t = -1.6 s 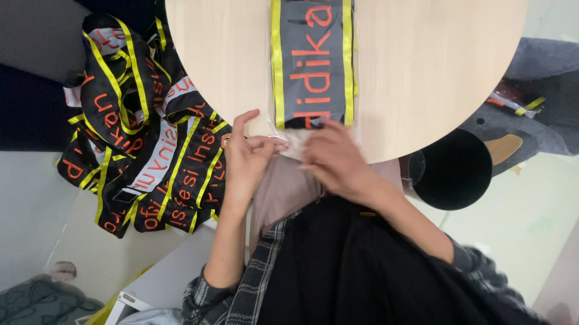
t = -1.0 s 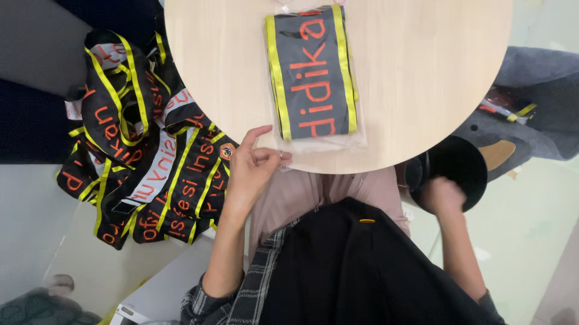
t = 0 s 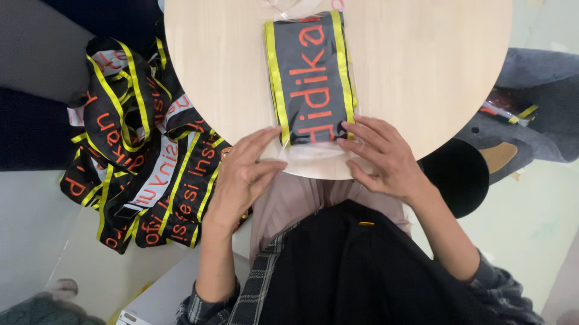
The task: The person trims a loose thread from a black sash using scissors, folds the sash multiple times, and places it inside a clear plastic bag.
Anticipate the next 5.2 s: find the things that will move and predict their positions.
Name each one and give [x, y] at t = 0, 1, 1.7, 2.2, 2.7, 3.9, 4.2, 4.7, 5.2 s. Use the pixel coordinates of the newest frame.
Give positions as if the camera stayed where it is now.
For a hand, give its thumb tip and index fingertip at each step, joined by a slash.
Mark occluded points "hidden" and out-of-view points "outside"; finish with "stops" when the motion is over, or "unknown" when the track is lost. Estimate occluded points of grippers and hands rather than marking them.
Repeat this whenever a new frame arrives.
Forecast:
folded black sash in clear plastic bag: [311, 83] [302, 94] [338, 100] [337, 101] [331, 99] [335, 98] [426, 96] [497, 92] [503, 111]
left hand: [280, 171]/[285, 170] [334, 152]/[341, 135] [306, 190]/[336, 167] [318, 168]/[317, 171] [315, 153]/[303, 140] [338, 102]/[322, 63] [338, 101]/[322, 62] [341, 103]/[327, 69] [341, 109]/[321, 77]
right hand: [347, 161]/[338, 144] [353, 171]/[345, 164] [376, 191]/[362, 163] [382, 160]/[381, 158] [326, 129]/[338, 87] [314, 125]/[317, 82] [397, 102]/[419, 68] [532, 80]/[534, 69] [477, 94]/[491, 90]

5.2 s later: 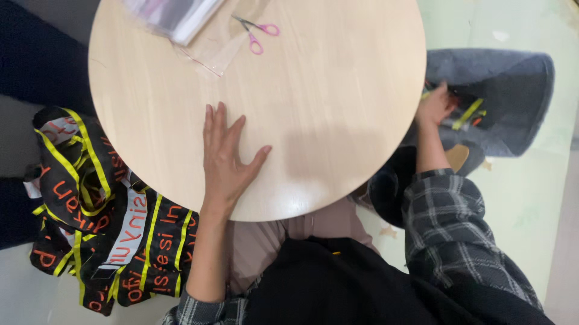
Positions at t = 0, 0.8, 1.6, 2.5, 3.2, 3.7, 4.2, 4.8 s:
black sash with yellow trim and orange lettering: [166, 241] [166, 241] [174, 219] outside [163, 195] [235, 155] [225, 165] [226, 166]
small pink-handled scissors: [252, 30] [252, 30] [252, 30] [252, 30] [252, 30] [252, 30] [259, 44] [285, 122]
left hand: [270, 146]/[245, 118] [237, 147]/[214, 129] [178, 227]/[158, 227] [69, 287]/[85, 286] [14, 167]/[11, 169] [262, 163]/[251, 130] [263, 147]/[262, 140] [252, 138]/[254, 146]
right hand: [427, 93]/[439, 88] [359, 87]/[365, 72] [264, 132]/[262, 111] [157, 259]/[121, 220] [322, 140]/[327, 131] [271, 52]/[279, 42] [276, 33]/[279, 33] [294, 132]/[304, 118]

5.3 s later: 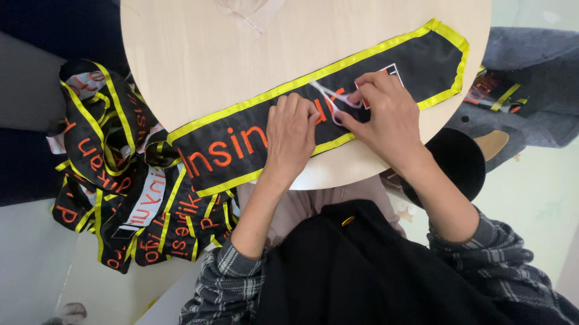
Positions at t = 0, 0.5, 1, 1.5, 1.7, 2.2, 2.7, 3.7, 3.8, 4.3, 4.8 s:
black sash with yellow trim and orange lettering: [282, 133] [282, 132] [279, 131] [278, 130] [277, 129] [278, 130] [278, 130] [251, 142] [247, 142] [242, 141] [241, 139]
small pink-handled scissors: [335, 99] [349, 118] [347, 120] [340, 117] [339, 116] [347, 114] [340, 127] [381, 125] [379, 131] [372, 134] [370, 131]
left hand: [317, 113]/[312, 119] [309, 111]/[312, 109] [307, 113]/[311, 109] [309, 115]/[310, 108] [321, 119]/[312, 119] [318, 113]/[313, 117] [317, 108]/[313, 115] [331, 143]/[344, 129] [319, 142]/[340, 132] [314, 147]/[339, 140] [309, 148]/[338, 140]
right hand: [344, 116]/[355, 106] [359, 134]/[371, 119] [358, 139]/[373, 122] [349, 133]/[365, 119] [348, 134]/[364, 120] [355, 135]/[375, 124] [346, 148]/[367, 129] [400, 135]/[405, 128] [393, 144]/[405, 130] [386, 144]/[399, 128] [385, 141]/[396, 126]

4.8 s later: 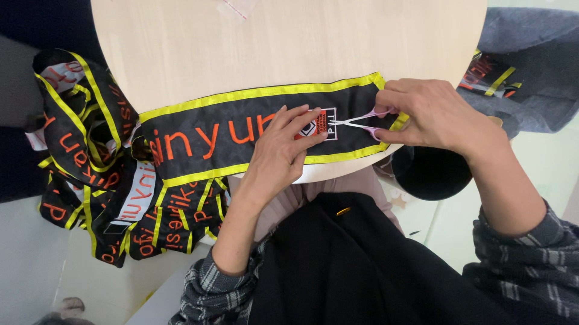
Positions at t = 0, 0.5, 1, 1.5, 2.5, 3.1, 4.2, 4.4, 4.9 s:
small pink-handled scissors: [361, 123] [361, 123] [360, 124] [359, 122] [359, 122] [357, 131] [354, 141] stops
left hand: [298, 143]/[328, 134] [300, 141]/[327, 135] [302, 141]/[327, 136] [300, 142]/[327, 136] [298, 145]/[326, 141] [296, 151]/[322, 151] [295, 154]/[317, 153] stops
right hand: [376, 133]/[388, 117] [377, 137]/[388, 118] [377, 136]/[385, 117] [375, 135]/[386, 117] [378, 136]/[386, 115] [374, 144]/[383, 124] [369, 153]/[379, 136] stops

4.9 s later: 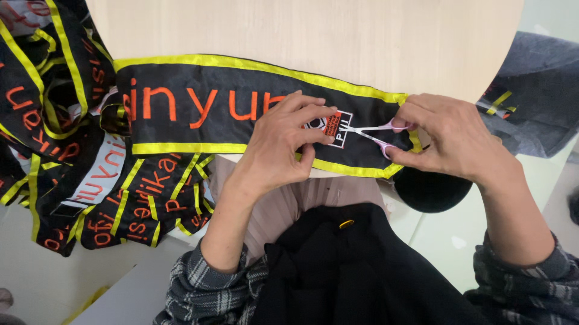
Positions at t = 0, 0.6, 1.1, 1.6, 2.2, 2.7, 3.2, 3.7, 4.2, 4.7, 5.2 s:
small pink-handled scissors: [371, 134] [372, 138] [370, 142] [370, 141] [370, 147] [366, 145] [369, 152] [366, 154] [361, 155] stops
left hand: [306, 145]/[331, 144] [307, 145]/[331, 146] [308, 145]/[330, 145] [308, 145]/[330, 145] [303, 147]/[328, 149] [305, 149]/[327, 148] [305, 150]/[326, 149] [299, 166]/[324, 150] [299, 157]/[324, 150] stops
right hand: [388, 148]/[403, 131] [388, 153]/[410, 146] [383, 162]/[404, 144] [385, 157]/[404, 145] [384, 164]/[409, 153] [378, 160]/[403, 149] [382, 164]/[405, 165] [380, 168]/[398, 158] [375, 169]/[398, 159] [372, 170]/[392, 160] [370, 166]/[394, 158]

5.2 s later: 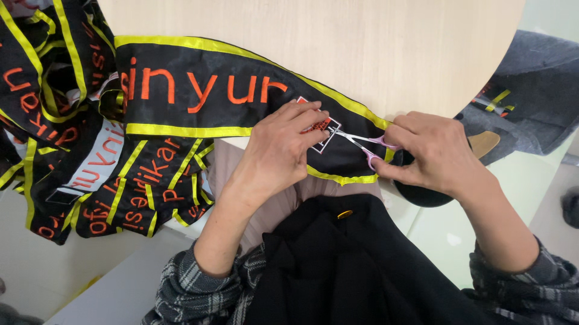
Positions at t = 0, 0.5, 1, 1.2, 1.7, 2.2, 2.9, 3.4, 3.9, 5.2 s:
small pink-handled scissors: [361, 142] [364, 146] [358, 148] [357, 147] [381, 129] [352, 129] [355, 125] [354, 124] [356, 121] [352, 115]
left hand: [296, 143]/[325, 137] [297, 144]/[326, 138] [296, 143]/[323, 139] [296, 147]/[323, 139] [303, 135]/[316, 72] [298, 143]/[308, 73] [297, 142]/[310, 74] [299, 135]/[314, 81] [310, 130]/[302, 101] [310, 132]/[301, 106]
right hand: [371, 153]/[395, 145] [375, 163]/[407, 161] [371, 161]/[395, 156] [368, 162]/[392, 155] [380, 140]/[401, 146] [368, 148]/[381, 121] [371, 143]/[380, 116] [370, 143]/[379, 115] [372, 138]/[381, 111] [365, 133]/[370, 115]

